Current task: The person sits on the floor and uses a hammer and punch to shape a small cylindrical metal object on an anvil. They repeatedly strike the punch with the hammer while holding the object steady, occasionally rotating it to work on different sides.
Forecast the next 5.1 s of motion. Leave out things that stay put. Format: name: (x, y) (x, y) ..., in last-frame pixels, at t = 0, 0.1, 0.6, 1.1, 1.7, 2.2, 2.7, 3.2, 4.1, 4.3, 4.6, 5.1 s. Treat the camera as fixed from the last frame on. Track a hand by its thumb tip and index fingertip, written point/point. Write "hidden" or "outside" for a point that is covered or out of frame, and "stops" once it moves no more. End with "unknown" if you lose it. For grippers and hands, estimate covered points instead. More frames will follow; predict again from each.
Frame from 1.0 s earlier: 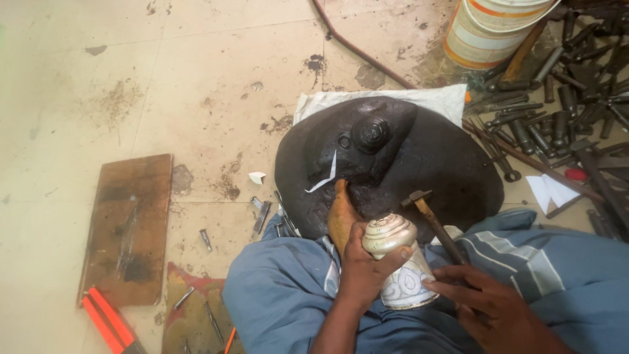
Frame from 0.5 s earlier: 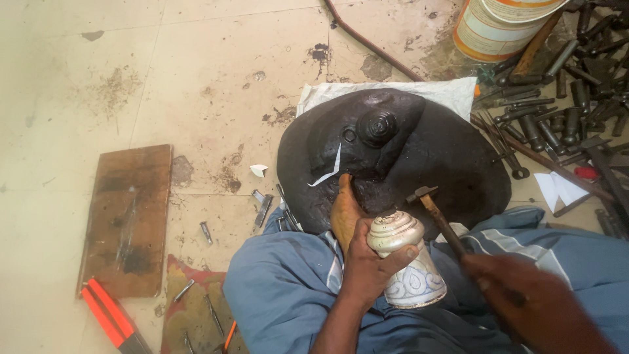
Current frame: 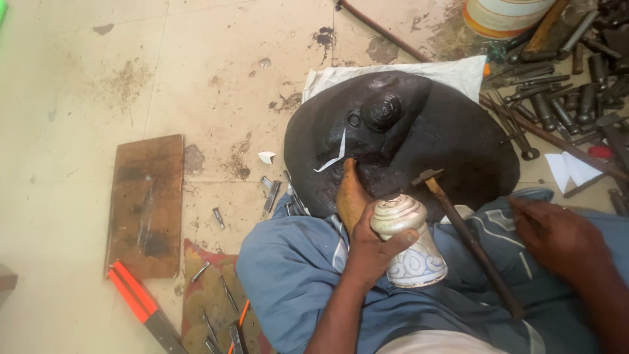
silver cylindrical ornament with domed top and blue pattern: (407, 242) (408, 241) (413, 236) (412, 238) (409, 235) (411, 234) (390, 228) (322, 187) (310, 189) stops
left hand: (417, 234)/(398, 204) (415, 233)/(401, 203) (421, 223)/(395, 208) (420, 222)/(391, 211) (417, 218)/(391, 207) (422, 215)/(385, 210) (387, 203)/(365, 192) (325, 173)/(296, 183) (304, 196)/(284, 170) stops
right hand: (518, 226)/(515, 204) (520, 223)/(515, 202) (522, 222)/(518, 202) (523, 225)/(514, 207) (516, 225)/(510, 207) (512, 225)/(505, 207) (504, 224)/(501, 205) (504, 234)/(501, 216) (513, 215)/(513, 208) (511, 213)/(510, 217) (500, 201)/(499, 207) (492, 199)/(496, 200)

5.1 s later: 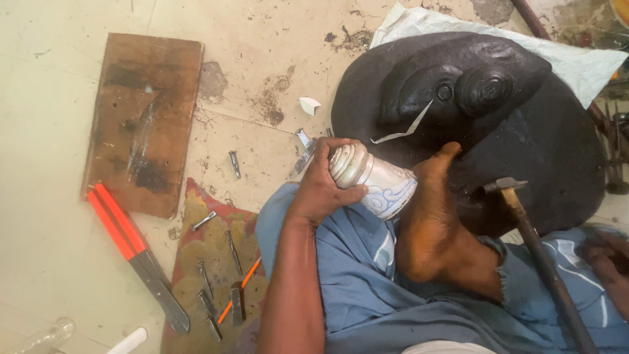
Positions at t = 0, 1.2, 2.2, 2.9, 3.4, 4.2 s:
silver cylindrical ornament with domed top and blue pattern: (374, 180) (384, 223) (391, 212) (411, 195) (428, 200) hidden
left hand: (365, 189)/(349, 144) (368, 262)/(373, 186) (339, 183)/(346, 156) (411, 213)/(415, 162) (418, 193)/(426, 171) outside
right hand: (572, 237)/(570, 238) (562, 255)/(556, 252) (532, 183)/(526, 173) (529, 190)/(517, 177) (526, 182)/(515, 167) (490, 191)/(475, 180)

